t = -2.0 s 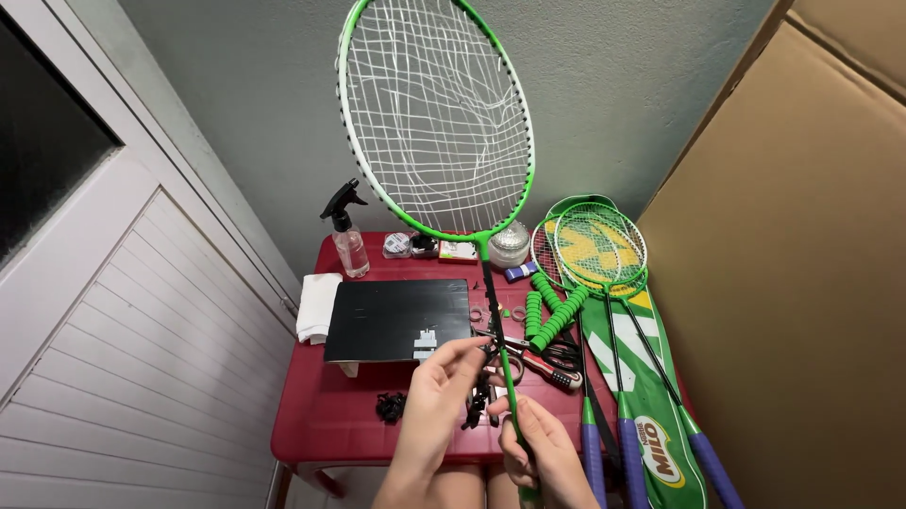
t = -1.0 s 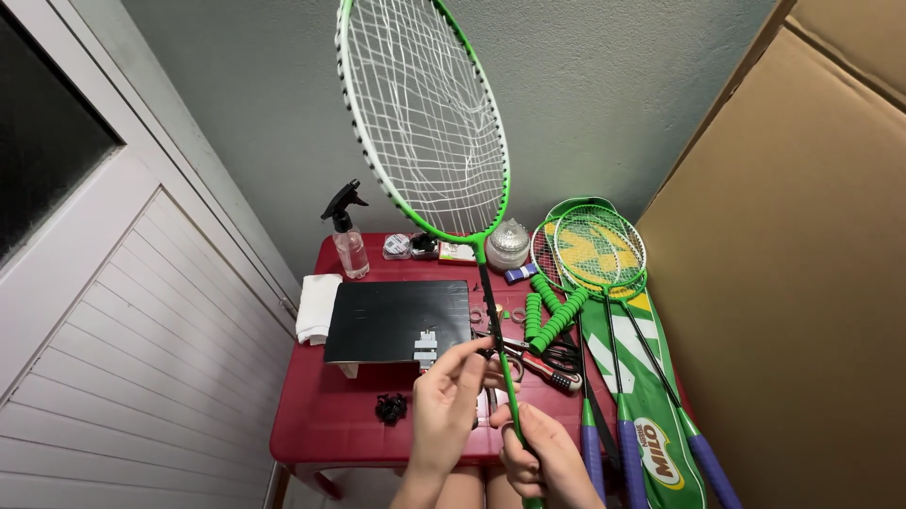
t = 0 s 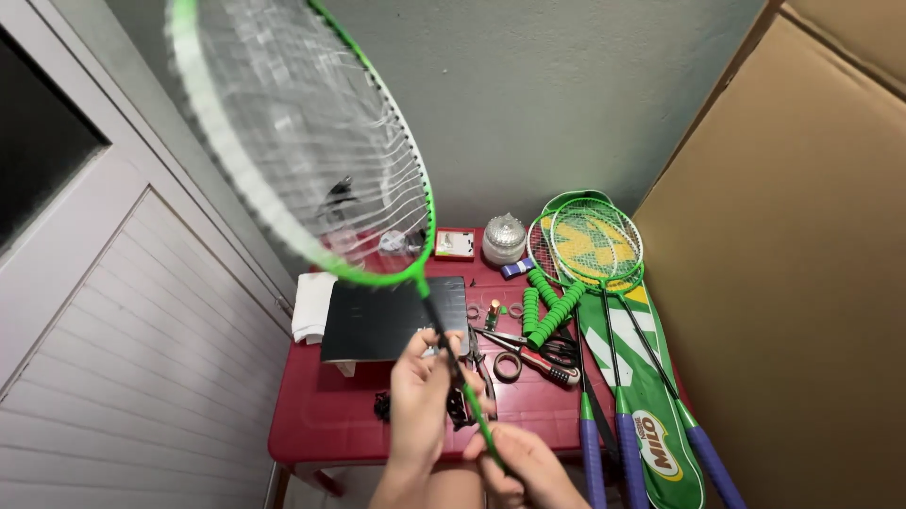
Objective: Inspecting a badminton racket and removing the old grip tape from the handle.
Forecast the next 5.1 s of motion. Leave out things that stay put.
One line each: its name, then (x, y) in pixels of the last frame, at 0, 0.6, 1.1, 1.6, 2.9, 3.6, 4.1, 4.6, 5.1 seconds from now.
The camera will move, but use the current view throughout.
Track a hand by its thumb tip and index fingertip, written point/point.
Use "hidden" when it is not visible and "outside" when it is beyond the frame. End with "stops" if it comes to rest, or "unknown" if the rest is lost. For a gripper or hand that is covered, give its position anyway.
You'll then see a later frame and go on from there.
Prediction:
green and white badminton racket with loose strings: (418, 271) (483, 245) (480, 251) (471, 252) (476, 252) (465, 234) (480, 233) (480, 234) (469, 239)
long strip of black grip tape: (436, 325) (496, 302) (494, 307) (487, 309) (491, 308) (478, 297) (491, 307) (489, 311) (480, 312)
crumpled scrap of black grip tape: (456, 404) (379, 404) (393, 401) (392, 399) (394, 401) hidden hidden hidden hidden
left hand: (455, 344)/(461, 341) (378, 380)/(368, 365) (383, 387)/(380, 376) (382, 393)/(373, 374) (403, 427)/(388, 389) (460, 359)/(469, 343) (497, 368)/(500, 360) (489, 350)/(486, 337) (486, 348)/(476, 348)
right hand: (500, 439)/(476, 456) (535, 410)/(507, 423) (535, 415)/(506, 428) (529, 414)/(503, 428) (531, 415)/(504, 426) (514, 407)/(483, 412) (513, 402)/(493, 411) (509, 394)/(488, 397) (499, 394)/(481, 394)

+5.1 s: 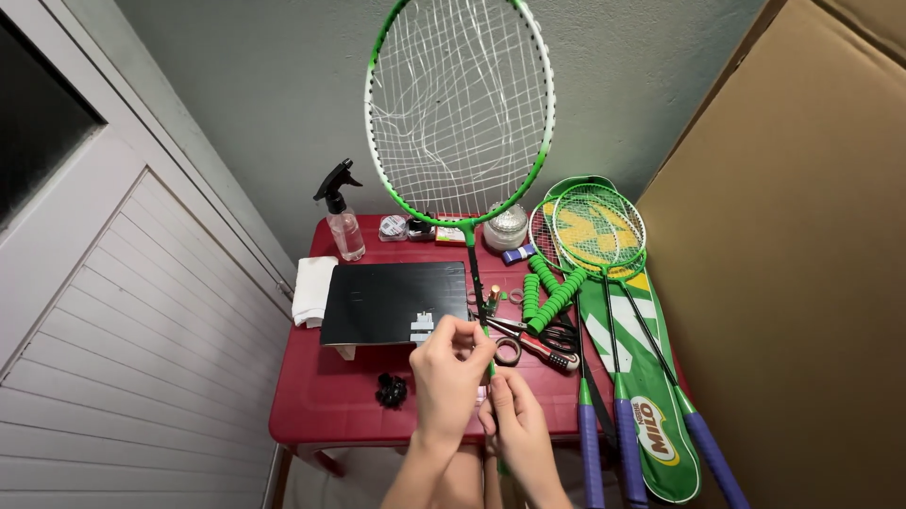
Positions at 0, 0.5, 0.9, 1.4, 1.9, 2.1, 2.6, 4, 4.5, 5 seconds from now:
green and white badminton racket with loose strings: (467, 225) (471, 222) (468, 225) (474, 224) (457, 232) (449, 240) (447, 243) (466, 242) (444, 250) (450, 245)
long strip of black grip tape: (478, 298) (484, 298) (482, 300) (487, 299) (471, 303) (466, 305) (464, 308) (478, 307) (464, 314) (468, 315)
left hand: (486, 334)/(475, 335) (485, 331)/(484, 318) (484, 333)/(482, 332) (467, 330)/(481, 326) (471, 331)/(475, 335) (465, 329)/(468, 338) (453, 333)/(475, 334) (463, 343)/(473, 332) (466, 334)/(467, 341) (461, 330)/(466, 337)
right hand: (499, 381)/(481, 381) (509, 376)/(485, 384) (505, 382)/(483, 391) (515, 384)/(494, 396) (498, 390)/(484, 396) (502, 391)/(485, 400) (495, 389)/(473, 400) (511, 384)/(485, 399) (491, 387)/(478, 389) (498, 384)/(477, 398)

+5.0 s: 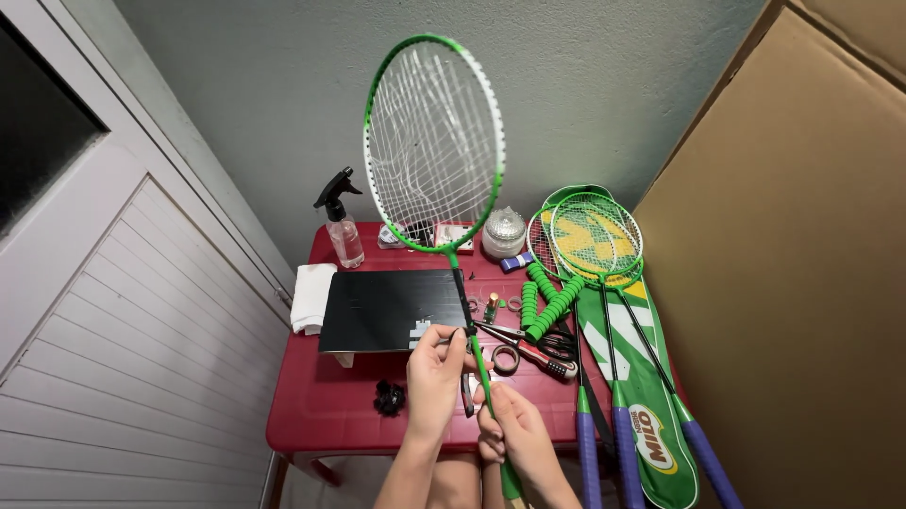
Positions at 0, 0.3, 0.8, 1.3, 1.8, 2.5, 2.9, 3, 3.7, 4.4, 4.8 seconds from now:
green and white badminton racket with loose strings: (450, 250) (455, 248) (462, 246) (447, 257) (444, 255) (458, 247) (460, 253) (463, 252) stops
long strip of black grip tape: (467, 320) (472, 318) (477, 316) (468, 320) (466, 326) (475, 319) (474, 325) (476, 326) (482, 328) (479, 340) (475, 344)
left hand: (461, 335)/(466, 342) (461, 344)/(473, 331) (475, 345)/(468, 313) (471, 336)/(468, 340) (460, 333)/(460, 343) (468, 337)/(478, 335) (465, 336)/(474, 342) (463, 336)/(473, 340) (475, 342)/(481, 337) (463, 347)/(476, 337) (471, 391)/(477, 334)
right hand: (497, 389)/(476, 403) (501, 387)/(478, 398) (501, 383)/(483, 382) (493, 389)/(482, 383) (499, 396)/(477, 407) (508, 393)/(482, 401) (505, 394)/(477, 406) (507, 392)/(478, 405) (493, 398)/(490, 382) (510, 390)/(483, 391) (507, 397)/(486, 392)

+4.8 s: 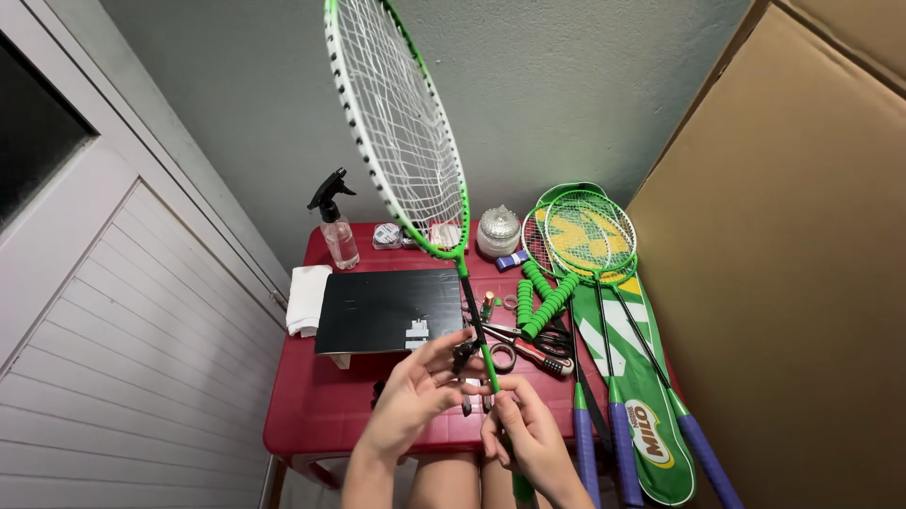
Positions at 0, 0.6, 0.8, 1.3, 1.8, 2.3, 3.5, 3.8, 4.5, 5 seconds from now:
green and white badminton racket with loose strings: (459, 256) (437, 263) (439, 264) (454, 257) (452, 258) (457, 262) (448, 259) (453, 256) (437, 266) (462, 251)
left hand: (465, 392)/(470, 335) (460, 341)/(466, 340) (460, 342)/(468, 343) (460, 348)/(470, 337) (471, 348)/(468, 325) (472, 342)/(468, 333) (457, 339)/(461, 340) (461, 342)/(469, 324) (447, 338)/(449, 344) (444, 338)/(462, 325)
right hand: (502, 397)/(481, 392) (495, 386)/(474, 380) (498, 389)/(478, 386) (501, 386)/(480, 382) (498, 388)/(485, 381) (498, 390)/(490, 380) (499, 388)/(499, 398) (499, 387)/(499, 396) (489, 396)/(488, 407) (494, 387)/(492, 390)

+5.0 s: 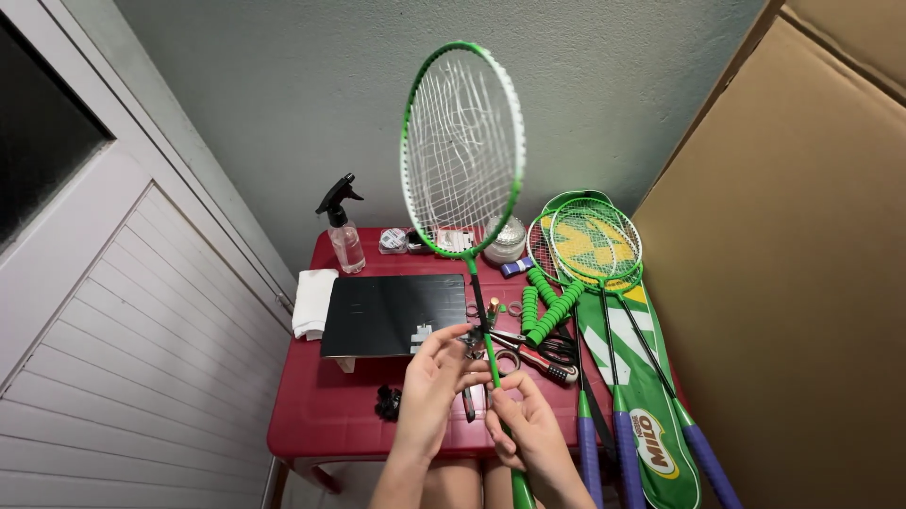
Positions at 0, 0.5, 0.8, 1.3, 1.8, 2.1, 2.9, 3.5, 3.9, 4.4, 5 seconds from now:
green and white badminton racket with loose strings: (469, 256) (439, 265) (463, 259) (451, 265) (464, 260) (463, 259) (447, 268) (452, 257) (452, 260) stops
long strip of black grip tape: (477, 335) (451, 336) (462, 338) (457, 346) (462, 340) (463, 339) (448, 341) (456, 344) (455, 349) stops
left hand: (450, 342)/(468, 330) (454, 339)/(460, 337) (459, 344)/(459, 325) (457, 348)/(460, 338) (458, 354)/(464, 329) (451, 348)/(451, 313) (455, 335)/(462, 340) (457, 351)/(470, 326) (472, 348)/(474, 341) (465, 343)/(469, 347) (471, 344)/(470, 352)
right hand: (499, 392)/(496, 395) (493, 396)/(477, 390) (503, 391)/(481, 392) (501, 398)/(478, 398) (506, 395)/(481, 392) (506, 394)/(480, 391) (494, 396)/(472, 403) (502, 392)/(480, 401) (500, 392)/(475, 393) stops

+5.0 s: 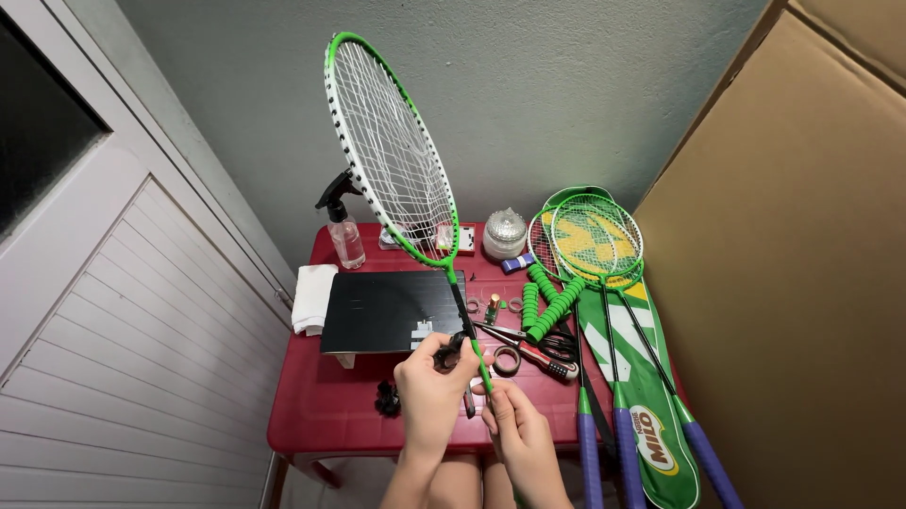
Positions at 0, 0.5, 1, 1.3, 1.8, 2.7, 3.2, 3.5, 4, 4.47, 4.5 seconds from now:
green and white badminton racket with loose strings: (447, 263) (456, 258) (448, 263) (453, 258) (445, 264) (458, 261) (445, 270) (463, 261) (479, 257) (458, 264) (457, 265)
long strip of black grip tape: (449, 351) (447, 347) (447, 350) (446, 347) (446, 352) (450, 348) (443, 343) (452, 340) (467, 339) (461, 332) (461, 332)
left hand: (470, 342)/(469, 351) (464, 340)/(474, 341) (469, 341)/(468, 350) (463, 341)/(473, 343) (471, 341)/(464, 351) (472, 344)/(475, 335) (456, 337)/(456, 347) (456, 339)/(462, 339) (446, 360)/(452, 331) (456, 346)/(449, 339) (458, 346)/(452, 335)
right hand: (497, 394)/(475, 391) (502, 391)/(476, 394) (498, 394)/(475, 393) (501, 391)/(475, 394) (495, 392)/(472, 393) (504, 390)/(483, 396) (490, 398)/(470, 410) (504, 388)/(484, 403) (514, 381)/(494, 397) (500, 390)/(479, 406) (499, 390)/(479, 406)

